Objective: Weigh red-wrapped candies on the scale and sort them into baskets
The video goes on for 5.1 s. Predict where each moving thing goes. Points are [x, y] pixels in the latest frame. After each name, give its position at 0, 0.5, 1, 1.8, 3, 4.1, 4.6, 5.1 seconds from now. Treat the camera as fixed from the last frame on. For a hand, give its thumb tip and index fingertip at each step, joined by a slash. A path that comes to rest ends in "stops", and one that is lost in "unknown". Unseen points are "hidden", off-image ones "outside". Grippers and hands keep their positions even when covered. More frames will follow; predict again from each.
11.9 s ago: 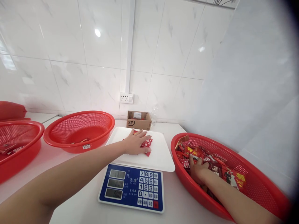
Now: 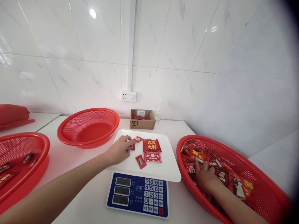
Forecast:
red packet with white dots: [153, 157] [153, 157] [153, 157] [155, 158] [86, 131] stops
small red candy with white circle: [138, 139] [135, 137] [122, 131] hidden hidden hidden hidden hidden
left hand: [126, 149]/[135, 144] [132, 139]/[133, 133] [119, 131]/[123, 132] [140, 164]/[146, 165] [109, 128]/[108, 122] [99, 139]/[103, 136] [113, 142]/[115, 135] unknown
right hand: [194, 178]/[196, 160] [195, 178]/[196, 160] [195, 167]/[191, 154] [158, 163]/[151, 155] [153, 165]/[150, 158] [152, 166]/[150, 158] [178, 165]/[174, 153] [188, 174]/[190, 158]

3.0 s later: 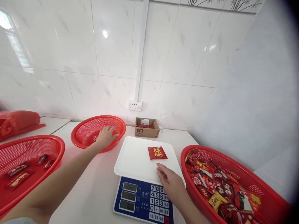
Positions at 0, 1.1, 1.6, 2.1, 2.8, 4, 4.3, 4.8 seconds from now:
red packet with white emblem: hidden hidden hidden hidden [221, 163] [161, 155] [163, 157] [161, 158]
left hand: [118, 134]/[117, 129] [109, 144]/[112, 141] [123, 147]/[124, 141] unknown
right hand: [159, 172]/[156, 165] [159, 173]/[156, 165] [184, 172]/[179, 161] [194, 185]/[195, 168] [214, 164]/[214, 159] [171, 156]/[162, 145] [173, 152]/[166, 145] [160, 154]/[157, 145]

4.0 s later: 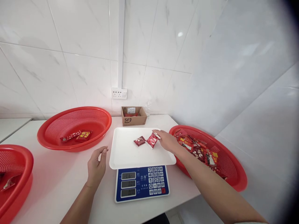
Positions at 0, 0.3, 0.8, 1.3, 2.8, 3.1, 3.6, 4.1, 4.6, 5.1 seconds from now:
red packet with white emblem: [152, 140] [154, 142] [152, 143] [156, 142] [154, 145] [157, 142] [159, 148] [157, 145] stops
right hand: [162, 139]/[152, 131] [163, 135]/[155, 130] [152, 139]/[148, 131] [158, 146]/[150, 140] [149, 146]/[149, 142] [150, 142]/[152, 142] [152, 142]/[153, 137] [181, 152]/[182, 145] [185, 152]/[187, 143] [188, 144]/[188, 142]

